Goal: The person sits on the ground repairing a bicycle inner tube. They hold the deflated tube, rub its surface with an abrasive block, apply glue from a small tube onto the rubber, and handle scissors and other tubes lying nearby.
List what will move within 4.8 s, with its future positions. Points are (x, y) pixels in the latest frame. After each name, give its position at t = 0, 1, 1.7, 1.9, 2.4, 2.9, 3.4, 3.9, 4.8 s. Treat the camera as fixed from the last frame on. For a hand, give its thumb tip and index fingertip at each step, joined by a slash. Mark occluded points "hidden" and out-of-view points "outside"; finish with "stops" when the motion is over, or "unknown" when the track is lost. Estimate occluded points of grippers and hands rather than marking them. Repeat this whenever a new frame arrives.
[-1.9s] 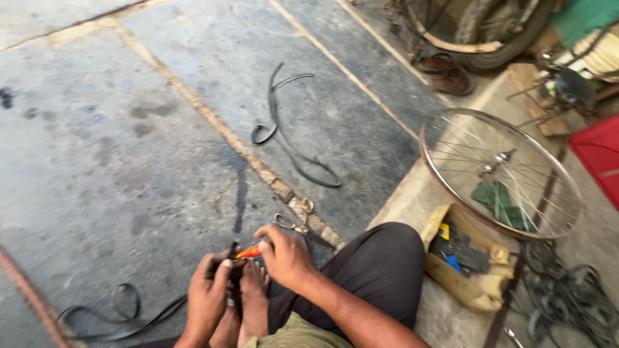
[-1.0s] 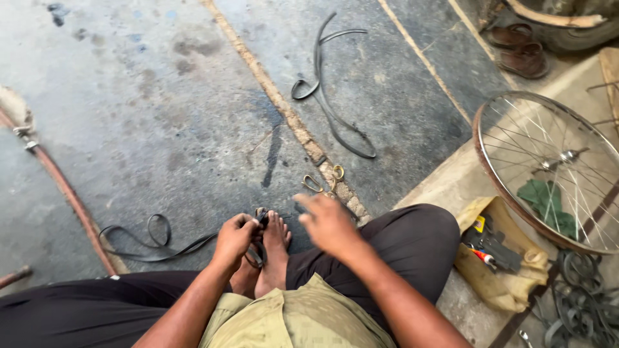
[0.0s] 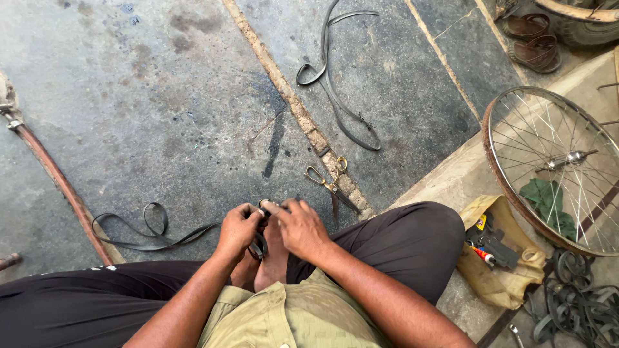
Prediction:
long black rubber strip: (162, 244) (161, 244) (160, 241) (159, 243) (233, 197) (190, 185) (268, 176) (257, 167) (236, 166)
rubber-wrapped wooden stick: (264, 213) (264, 213) (264, 213) (258, 229) hidden hidden hidden hidden hidden
left hand: (259, 212)/(263, 217) (259, 211)/(262, 217) (242, 199)/(247, 202) (219, 188)/(224, 190) (224, 177)/(229, 178) (249, 151)/(255, 151) (272, 159)/(274, 158) (255, 155)/(258, 152) (228, 155)/(231, 154)
right hand: (282, 223)/(268, 204) (286, 219)/(271, 204) (278, 214)/(275, 189) (261, 212)/(257, 196) (492, 212)/(505, 205) unknown

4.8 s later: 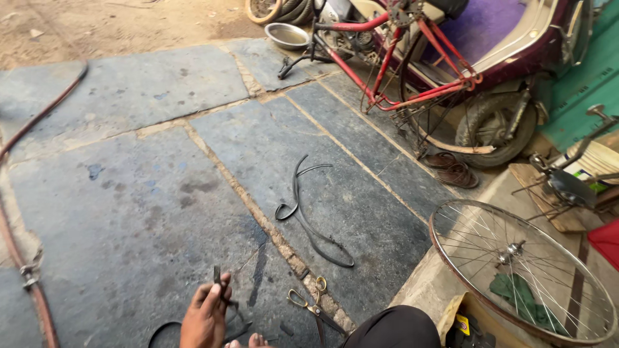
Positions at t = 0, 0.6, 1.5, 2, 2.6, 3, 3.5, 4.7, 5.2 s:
long black rubber strip: (222, 298) (171, 334) outside (175, 347) outside outside outside outside (160, 334)
left hand: (216, 287)/(219, 286) (262, 305)/(263, 301) outside outside (253, 329)/(258, 320) (252, 331)/(263, 320) (253, 333)/(262, 321) (160, 316)/(169, 320) unknown
right hand: (250, 328)/(245, 319) (276, 303)/(267, 292) outside/(295, 343) outside (292, 322)/(288, 313) (276, 326)/(277, 318) (275, 325)/(277, 318) (309, 269)/(312, 264) (437, 334)/(445, 337)

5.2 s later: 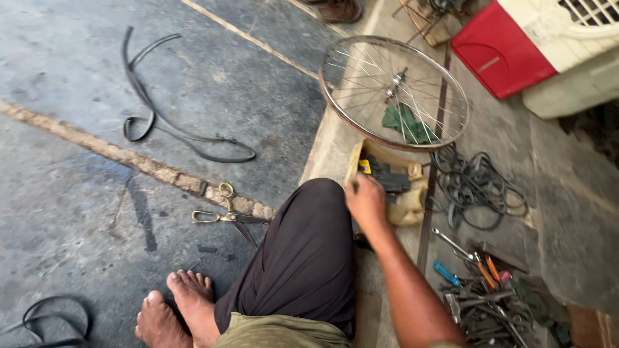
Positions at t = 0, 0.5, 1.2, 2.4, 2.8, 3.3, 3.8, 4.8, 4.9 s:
long black rubber strip: (53, 324) (53, 324) (53, 324) (76, 337) (78, 339) (78, 338) (77, 338) stops
brass-handled scissors: (229, 216) (229, 216) (229, 216) (207, 208) (154, 262) (134, 289) (144, 284) (140, 285) (149, 284)
flat grey abrasive block: (362, 241) (367, 224) hidden hidden hidden hidden hidden hidden hidden
right hand: (345, 187)/(351, 188) (377, 239)/(386, 225) (160, 284)/(158, 279) (221, 219)/(224, 213) (184, 266)/(190, 252) (174, 282)/(183, 269) (182, 279)/(186, 268) (192, 274)/(187, 265) (193, 276)/(189, 267)

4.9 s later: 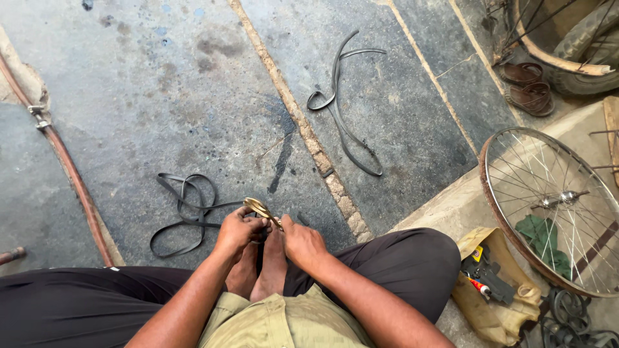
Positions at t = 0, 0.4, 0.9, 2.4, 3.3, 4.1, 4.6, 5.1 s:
long black rubber strip: (192, 214) (191, 213) (191, 213) (197, 215) (330, 194) outside outside hidden
brass-handled scissors: (267, 215) (263, 211) (266, 210) (321, 230) stops
left hand: (267, 217)/(264, 210) (267, 219)/(262, 205) (267, 222)/(261, 207) (289, 211)/(297, 194) (271, 217)/(272, 210) (262, 209)/(274, 211) (266, 208)/(276, 214) (232, 240)/(233, 230)
right hand: (285, 232)/(287, 223) (286, 228)/(289, 221) (283, 226)/(289, 222) (246, 218)/(246, 200) (370, 181)/(375, 181) outside outside (543, 235)/(551, 232)

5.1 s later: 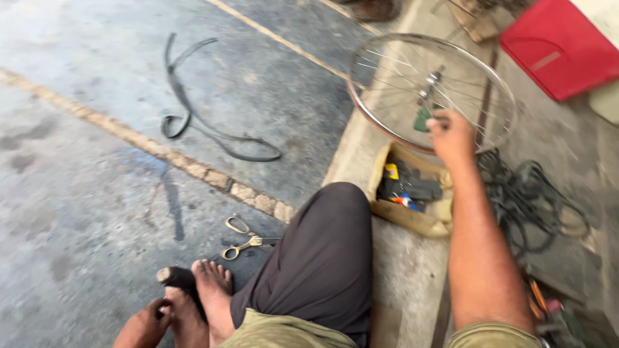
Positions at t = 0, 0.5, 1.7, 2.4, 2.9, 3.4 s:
long black rubber strip: (193, 116) (193, 116) (149, 167) (191, 199) (102, 281) (213, 195)
left hand: (179, 304)/(176, 293) (172, 312)/(160, 292) (161, 252)/(141, 233) (98, 296)/(93, 303) (40, 342)/outside outside
right hand: (427, 126)/(433, 120) (250, 167)/(251, 146) (157, 256)/(144, 249) (262, 122)/(265, 114) unknown

